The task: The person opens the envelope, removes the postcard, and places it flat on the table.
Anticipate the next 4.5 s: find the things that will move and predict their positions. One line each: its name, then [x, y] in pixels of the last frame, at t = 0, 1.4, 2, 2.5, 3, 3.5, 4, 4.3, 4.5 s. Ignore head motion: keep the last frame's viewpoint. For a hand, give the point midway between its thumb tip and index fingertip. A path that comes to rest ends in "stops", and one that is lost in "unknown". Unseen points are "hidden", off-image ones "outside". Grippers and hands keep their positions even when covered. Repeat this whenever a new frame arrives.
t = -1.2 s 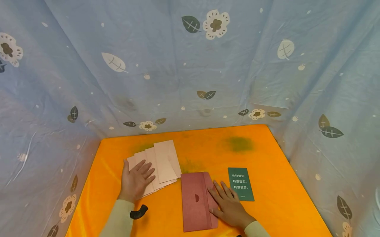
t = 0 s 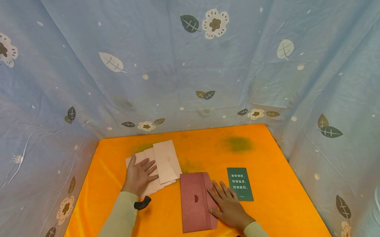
pale pink envelope: [166, 161] [166, 161] [163, 161] [165, 160] [174, 167] [180, 176] [189, 188] [193, 196] [194, 198]
left hand: [141, 158] [159, 161] [154, 162] [154, 163] [163, 170] [170, 178] [178, 188] [183, 196] [184, 198]

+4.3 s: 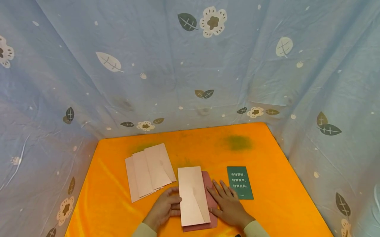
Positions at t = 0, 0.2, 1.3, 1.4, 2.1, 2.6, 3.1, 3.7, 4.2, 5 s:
left hand: [183, 195] [184, 197] [180, 197] [180, 197] [189, 203] [192, 206] stops

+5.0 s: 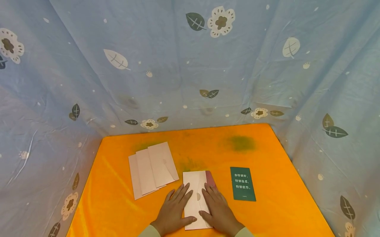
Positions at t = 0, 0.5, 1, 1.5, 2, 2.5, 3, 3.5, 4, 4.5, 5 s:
right hand: [202, 202] [201, 203] [202, 202] [205, 200] [206, 200] [207, 201] [214, 199] stops

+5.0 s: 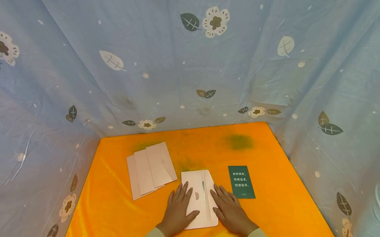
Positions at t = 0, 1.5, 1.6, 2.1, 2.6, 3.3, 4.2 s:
left hand: [197, 201] [206, 202] [207, 204] [208, 207] stops
right hand: [213, 201] [213, 201] [213, 201] [213, 201] [213, 201] [213, 200] [215, 188]

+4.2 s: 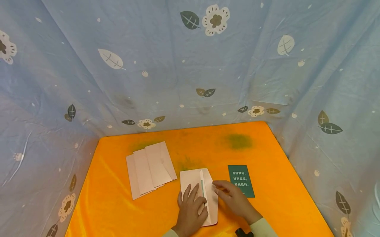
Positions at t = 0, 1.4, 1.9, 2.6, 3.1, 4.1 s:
right hand: [215, 188] [215, 184] [212, 184] [208, 187] [203, 187] [202, 187]

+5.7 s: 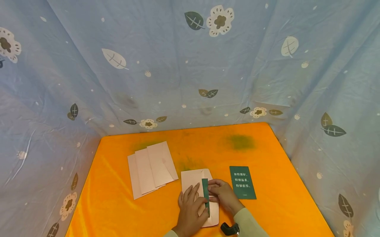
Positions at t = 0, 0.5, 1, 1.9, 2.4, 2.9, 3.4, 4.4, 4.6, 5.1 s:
green postcard with white text: [205, 194] [206, 195] [208, 192] [217, 187] [219, 186] [223, 185] [229, 183] [237, 183] [239, 183] [242, 184]
right hand: [208, 187] [213, 184] [218, 181] [228, 176] [231, 175] [235, 175] [240, 174] [250, 173] [251, 174] [255, 174]

